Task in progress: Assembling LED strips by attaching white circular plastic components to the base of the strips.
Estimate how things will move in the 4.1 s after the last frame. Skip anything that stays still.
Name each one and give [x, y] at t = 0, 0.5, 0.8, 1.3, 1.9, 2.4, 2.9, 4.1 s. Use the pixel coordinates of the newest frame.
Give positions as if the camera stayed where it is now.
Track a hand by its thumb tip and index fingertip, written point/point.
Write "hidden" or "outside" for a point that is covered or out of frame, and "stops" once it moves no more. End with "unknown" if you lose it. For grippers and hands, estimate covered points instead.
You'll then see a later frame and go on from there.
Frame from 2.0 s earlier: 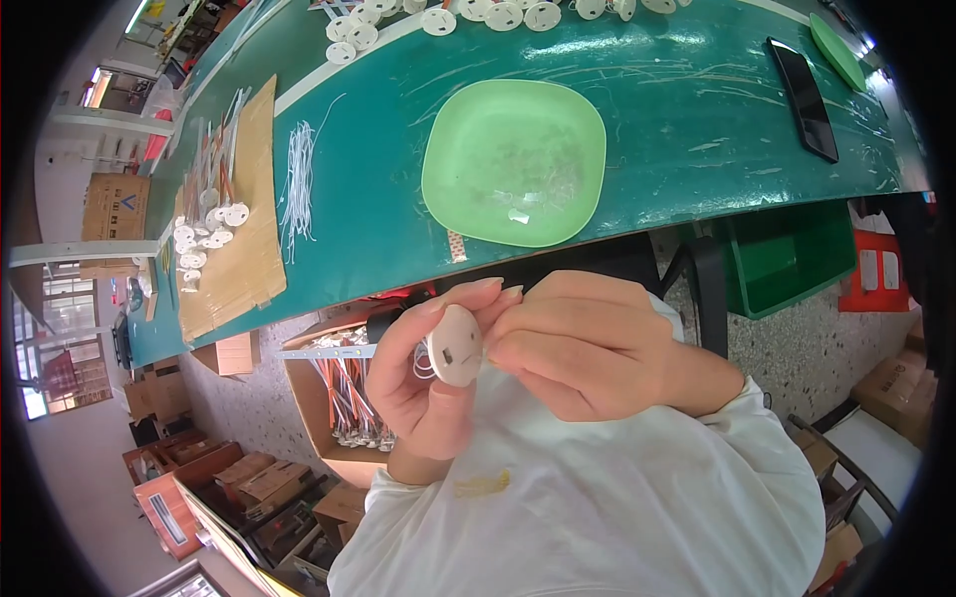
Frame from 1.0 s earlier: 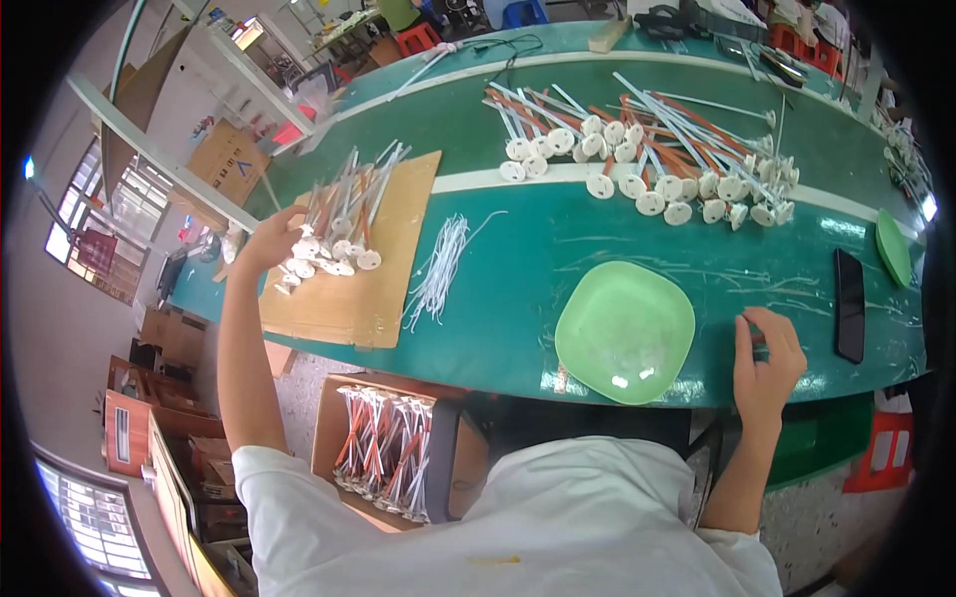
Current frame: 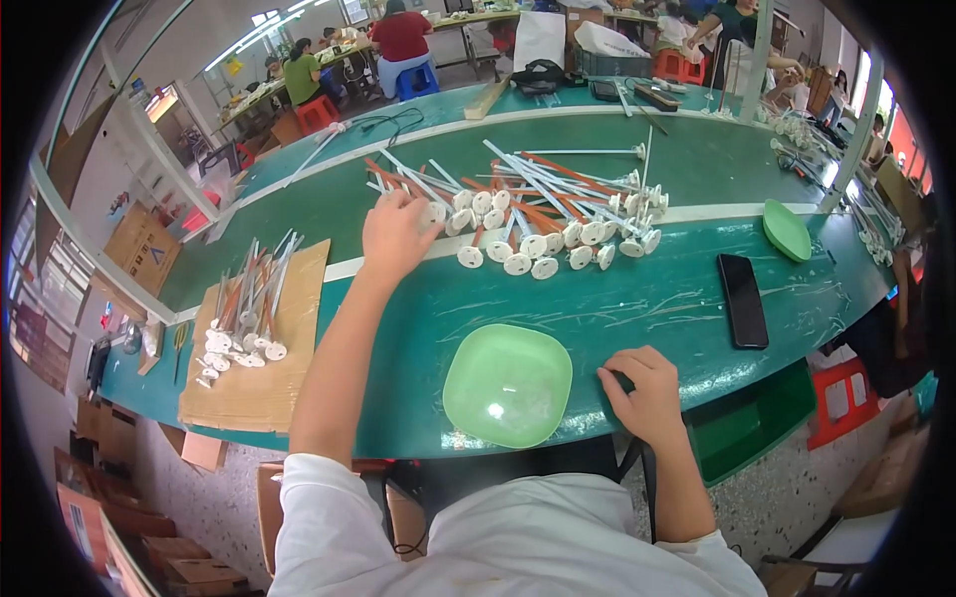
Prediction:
LED strip with white round base: hidden [440, 368] [439, 387] [409, 380] [421, 370] [382, 346] [342, 335] [394, 384]
left hand: [440, 230]/[430, 207] [483, 461]/[460, 411] [460, 489]/[438, 426] [429, 484]/[445, 442] [430, 490]/[457, 448] [426, 466]/[432, 425] [408, 392]/[410, 367] [462, 502]/[479, 453]
right hand: [612, 373]/[617, 369] [485, 447]/[496, 423] [478, 465]/[481, 451] [477, 492]/[471, 482] [499, 482]/[490, 473] [486, 471]/[470, 454] [551, 393]/[540, 389] [475, 497]/[462, 485]

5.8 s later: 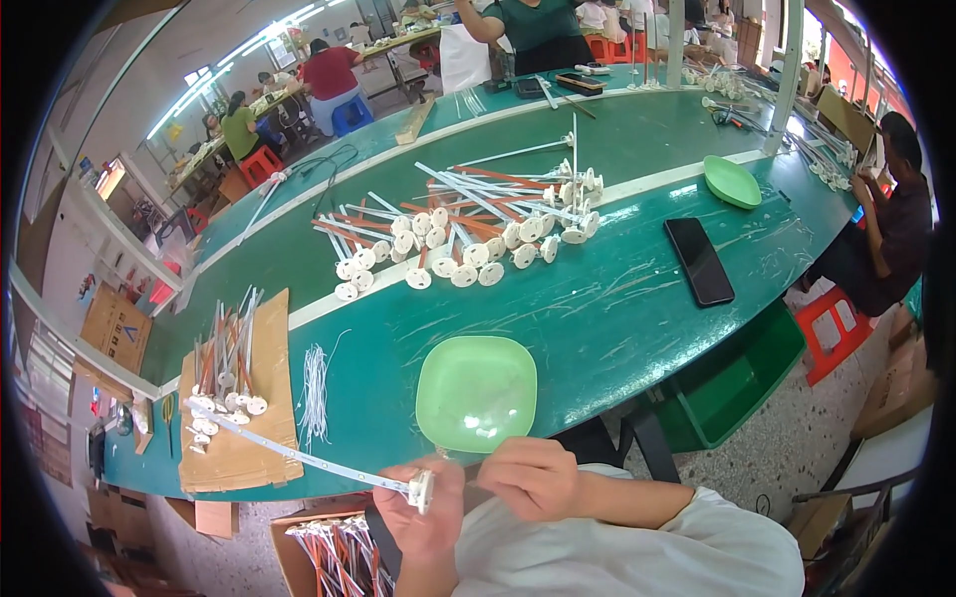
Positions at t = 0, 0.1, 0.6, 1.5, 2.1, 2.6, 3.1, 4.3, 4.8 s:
LED strip with white round base: [317, 463] [320, 470] [360, 486] [371, 473] [341, 449] hidden hidden hidden hidden
LED strip with white round base: hidden hidden hidden hidden hidden hidden hidden [394, 218] [393, 347]
left hand: [421, 519]/[405, 463] [453, 514]/[416, 463] [420, 513]/[396, 466] [449, 485]/[428, 437] [456, 478]/[439, 434] [180, 407]/[174, 408] [316, 274]/[304, 267] [367, 239]/[366, 239] [423, 434]/[431, 404]
right hand: [487, 483]/[488, 477] [492, 469]/[495, 461] [479, 484]/[477, 483] [492, 471]/[478, 459] [473, 464]/[463, 465] [614, 339]/[612, 335] [624, 335]/[627, 321] [557, 375]/[563, 372] [453, 424]/[442, 397]

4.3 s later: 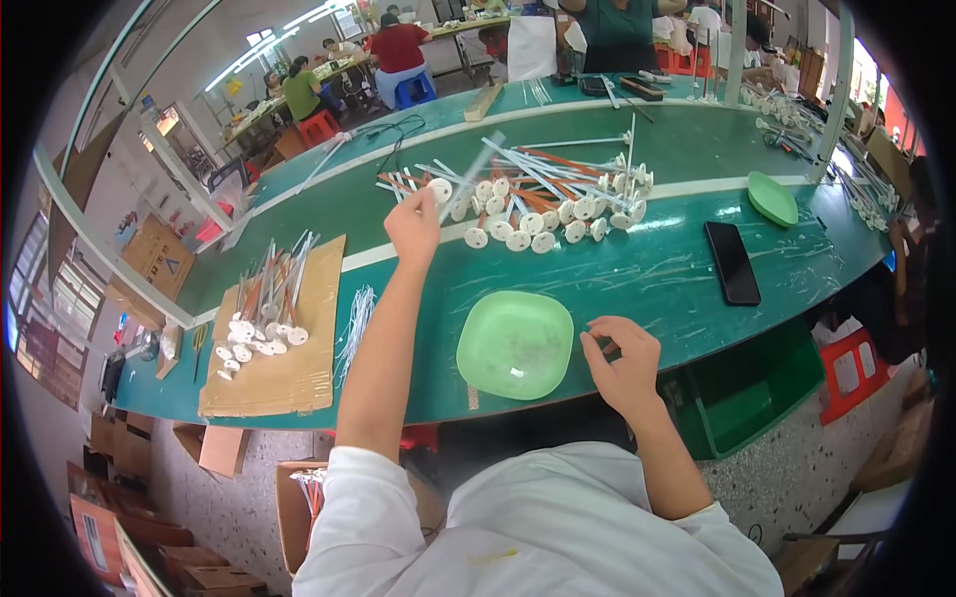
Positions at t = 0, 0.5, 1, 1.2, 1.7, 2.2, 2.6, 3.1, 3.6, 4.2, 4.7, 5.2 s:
LED strip with white round base: [465, 179] [457, 276] [433, 340] [357, 373] [379, 407] [394, 418] [352, 357] [353, 355] [349, 369] [384, 358] [377, 369] [376, 375]
left hand: [438, 193]/[436, 194] [468, 362]/[479, 338] [449, 435]/[469, 396] [439, 431]/[433, 386] [485, 410]/[468, 374] [495, 419]/[483, 384] [436, 343]/[426, 321] [446, 353]/[437, 329] [443, 356]/[429, 331] [457, 384]/[455, 346] [435, 405]/[448, 365] [397, 393]/[413, 353]
right hand: [594, 338]/[600, 335] [499, 353]/[496, 322] [513, 409]/[496, 391] [539, 369]/[524, 356] [492, 411]/[487, 381] [497, 424]/[490, 401] [537, 368]/[521, 361] [536, 367]/[530, 356] [530, 356]/[532, 349] [478, 421]/[475, 410] [481, 440]/[467, 428] [477, 428]/[476, 420]

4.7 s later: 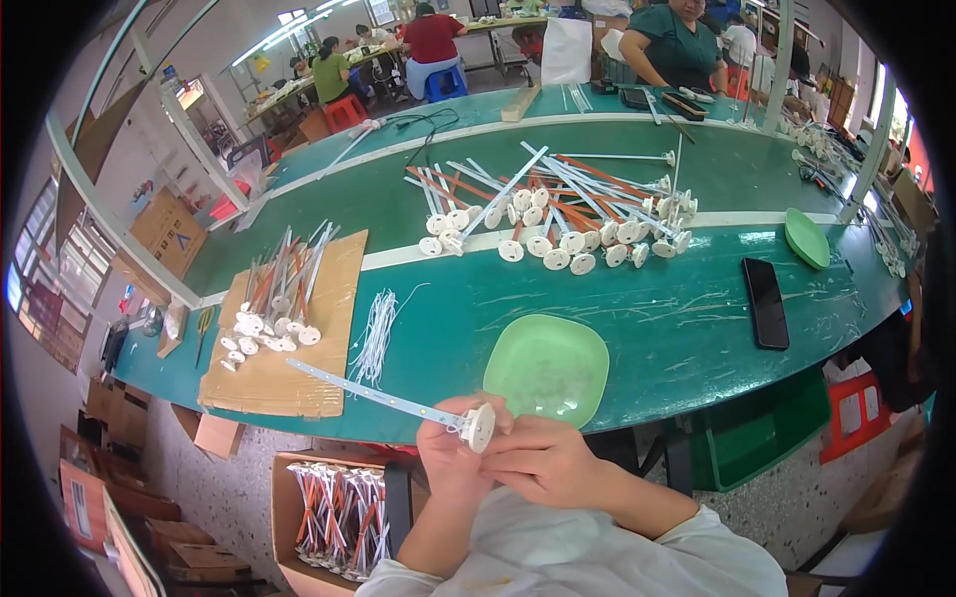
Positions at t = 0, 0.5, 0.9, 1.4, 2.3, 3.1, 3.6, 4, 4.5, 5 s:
LED strip with white round base: [396, 403] [393, 405] [393, 414] [437, 429] [444, 437] [314, 326] hidden hidden hidden hidden
LED strip with white round base: [497, 199] [497, 199] [497, 199] [497, 199] [497, 199] [497, 199] [497, 199] [497, 199] [499, 198] [479, 344]
left hand: [460, 448]/[475, 402] [416, 428]/[435, 382] [426, 449]/[444, 397] [475, 459]/[470, 403] [502, 476]/[489, 417] [361, 348]/[343, 312] [251, 303]/[237, 303] [408, 325]/[401, 313] [445, 350]/[454, 362] [494, 412]/[517, 383]
right hand: [499, 476]/[487, 465] [496, 464]/[498, 457] [501, 461]/[500, 456] [526, 435]/[525, 433] [538, 443]/[540, 440] [600, 377]/[602, 372] [642, 343]/[647, 339] [637, 344]/[644, 338] [465, 249]/[470, 238] [529, 412]/[517, 392]

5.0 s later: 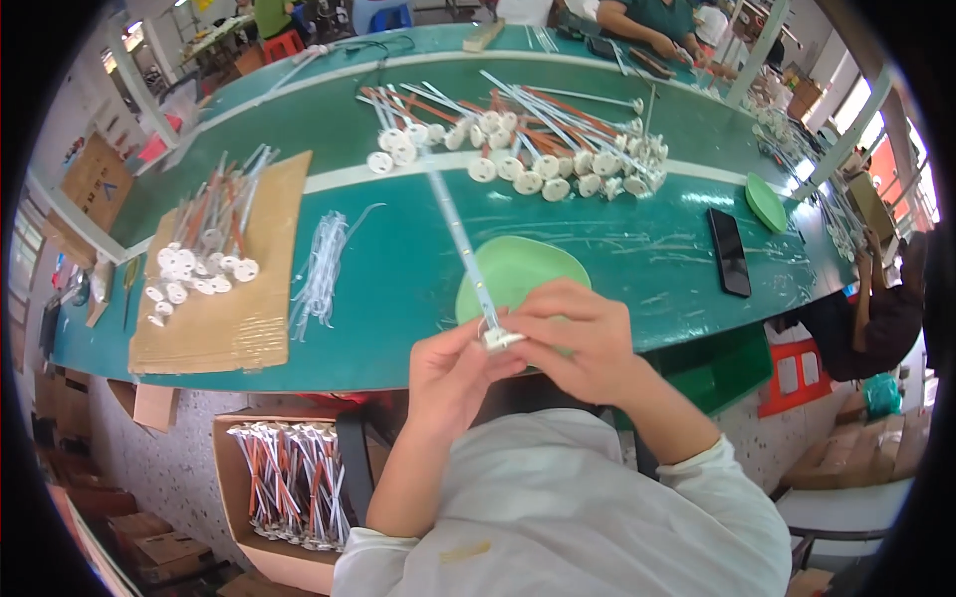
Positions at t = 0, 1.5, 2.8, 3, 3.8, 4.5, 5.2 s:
LED strip with white round base: [469, 261] [366, 261] [489, 366] [512, 365] [446, 357] hidden hidden
left hand: [479, 345]/[502, 310] [419, 322]/[419, 288] [496, 465]/[477, 379] [510, 448]/[492, 375] [503, 439]/[476, 374] [161, 248]/[152, 264] [345, 314]/[355, 314]
right hand: [521, 342]/[513, 318] [536, 309]/[528, 298] [537, 405]/[548, 398] [543, 405]/[555, 398] [525, 405]/[530, 397] [660, 305]/[660, 297] [441, 128]/[438, 117]

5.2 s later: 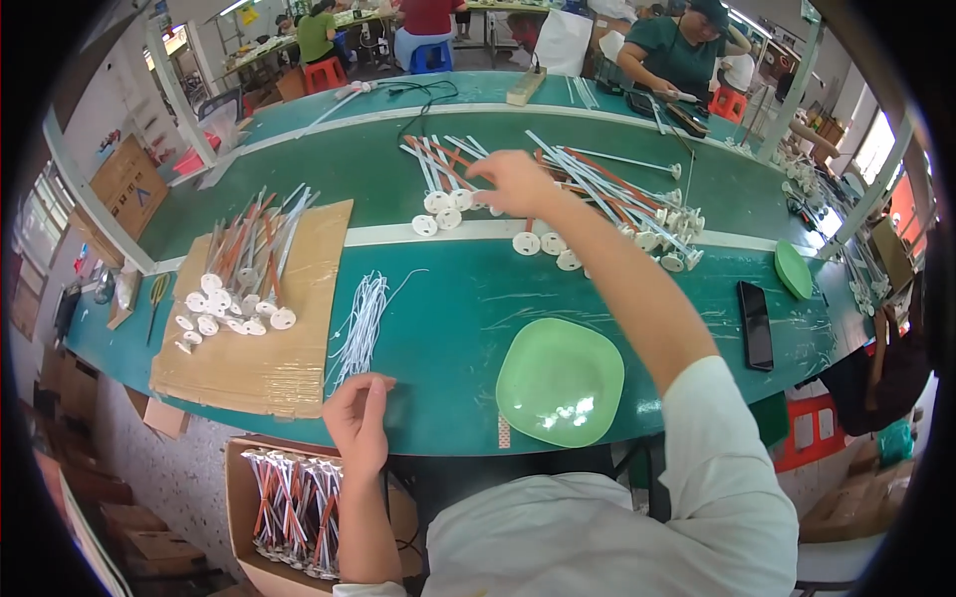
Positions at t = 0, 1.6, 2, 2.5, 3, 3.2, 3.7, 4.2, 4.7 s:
LED strip with white round base: hidden [485, 399] [366, 361] [373, 389] [462, 418] [462, 433] [485, 456] [475, 465] [304, 281]
left hand: [380, 381]/[389, 381] [516, 492]/[526, 448] [449, 393]/[432, 358] [468, 433]/[443, 378] [484, 473]/[495, 385] [461, 493]/[478, 399] [550, 506]/[528, 441] [544, 498]/[519, 444] [346, 343]/[342, 316]
right hand: [480, 191]/[478, 179] [558, 479]/[554, 469] [553, 390]/[555, 383] [553, 396]/[552, 393] [546, 462]/[550, 455] [551, 471]/[553, 465] [581, 467]/[586, 466] [569, 472]/[577, 468] [607, 436]/[617, 422]

